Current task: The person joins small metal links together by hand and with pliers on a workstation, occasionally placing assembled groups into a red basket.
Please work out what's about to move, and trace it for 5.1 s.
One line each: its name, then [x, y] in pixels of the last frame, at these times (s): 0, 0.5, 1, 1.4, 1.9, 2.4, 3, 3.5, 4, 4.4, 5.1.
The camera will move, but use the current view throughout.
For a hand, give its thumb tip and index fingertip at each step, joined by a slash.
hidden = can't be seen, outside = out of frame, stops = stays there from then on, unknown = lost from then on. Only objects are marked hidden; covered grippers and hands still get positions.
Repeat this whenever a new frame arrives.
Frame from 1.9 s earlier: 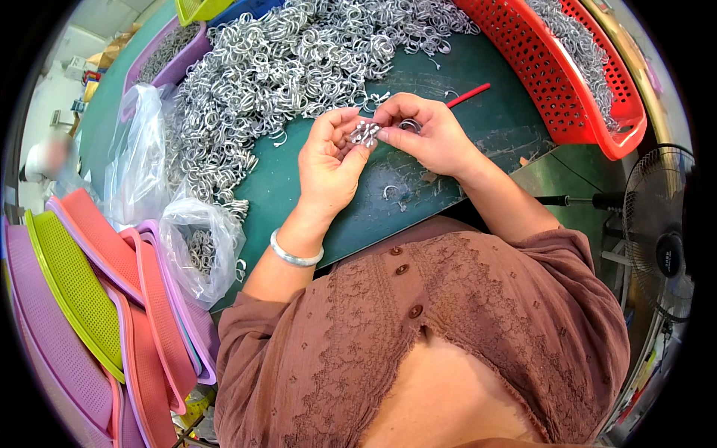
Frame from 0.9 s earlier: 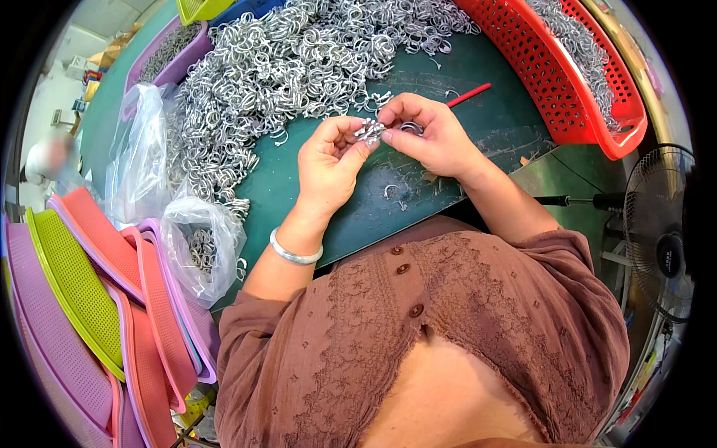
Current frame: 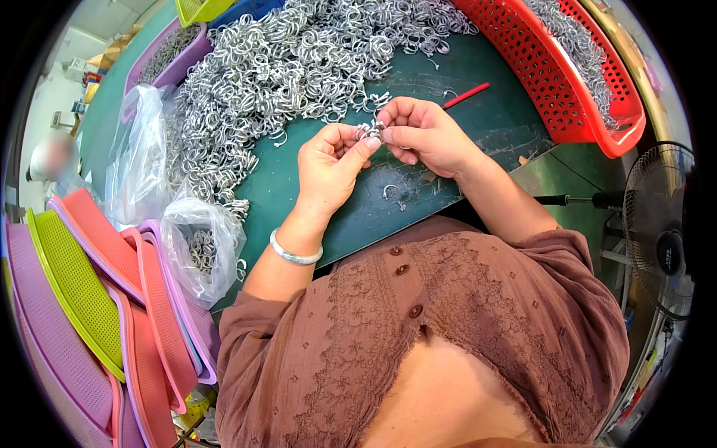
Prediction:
small cluster of silver metal links: [371, 131] [377, 138] [398, 134] [599, 7] hidden hidden hidden hidden hidden hidden hidden
tangled bunch of silver metal rings: hidden hidden hidden hidden hidden [432, 60] [373, 131] [360, 126] [356, 128] [374, 146] [372, 150]
left hand: [373, 140]/[366, 137] [378, 147]/[369, 139] [384, 152]/[371, 141] [383, 151]/[377, 139] [378, 148]/[374, 141] [372, 146]/[367, 134] [350, 131]/[356, 121] [368, 142]/[361, 123] [338, 113]/[356, 119] [358, 127]/[376, 137] [348, 128]/[371, 143]
right hand: [384, 133]/[382, 126] [379, 135]/[375, 130] [408, 129]/[400, 125] [607, 12]/outside [449, 49]/[439, 33] [440, 54]/[441, 47] [379, 116]/[370, 111] [371, 115]/[365, 112] [372, 120]/[366, 103] [390, 150]/[382, 126] [391, 138]/[388, 135]

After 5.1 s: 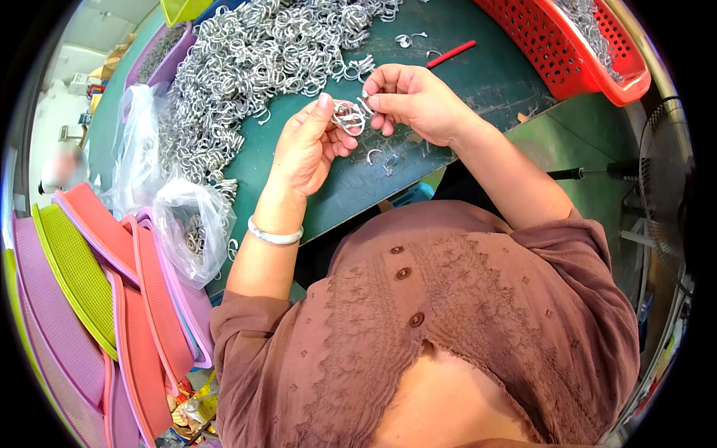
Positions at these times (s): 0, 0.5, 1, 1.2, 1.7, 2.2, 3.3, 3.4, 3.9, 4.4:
tangled bunch of silver metal rings: [351, 115] [340, 108] [340, 103] [342, 102] [343, 103] [336, 103] [331, 110] [332, 109] [307, 101] [326, 108]
single silver ring with round pad: hidden hidden hidden hidden hidden hidden [347, 102] [349, 95] [347, 142] [347, 142]
left hand: [322, 94]/[350, 109] [311, 99]/[341, 97] [315, 106]/[331, 94] [320, 110]/[333, 93] [326, 108]/[340, 96] [318, 102]/[334, 98] [334, 118]/[340, 114] [332, 116]/[338, 113] [296, 106]/[313, 101] [319, 110]/[333, 108]
right hand: [370, 101]/[367, 99] [363, 93]/[357, 88] [366, 79]/[358, 74] [366, 79]/[360, 75] [362, 79]/[356, 75] [352, 99]/[352, 100] [355, 93]/[353, 101] [357, 90]/[355, 97] [367, 106]/[358, 99] [331, 93]/[316, 90]

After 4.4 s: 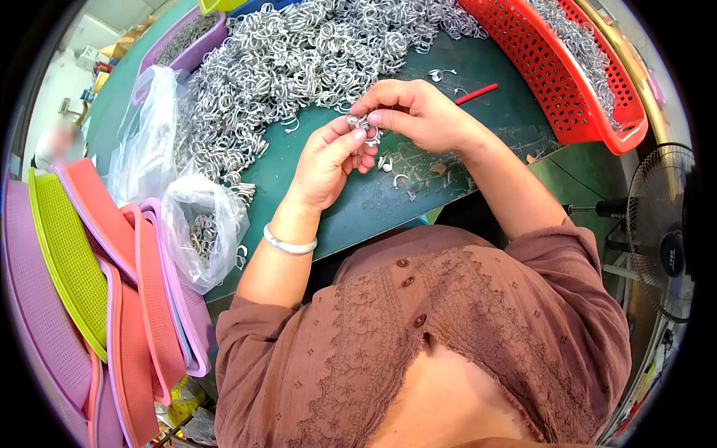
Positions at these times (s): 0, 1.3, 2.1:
left hand: [357, 128]/[369, 129] [350, 123]/[373, 124] [341, 118]/[371, 130]
right hand: [373, 114]/[358, 109] [383, 113]/[376, 112] [382, 117]/[377, 119]

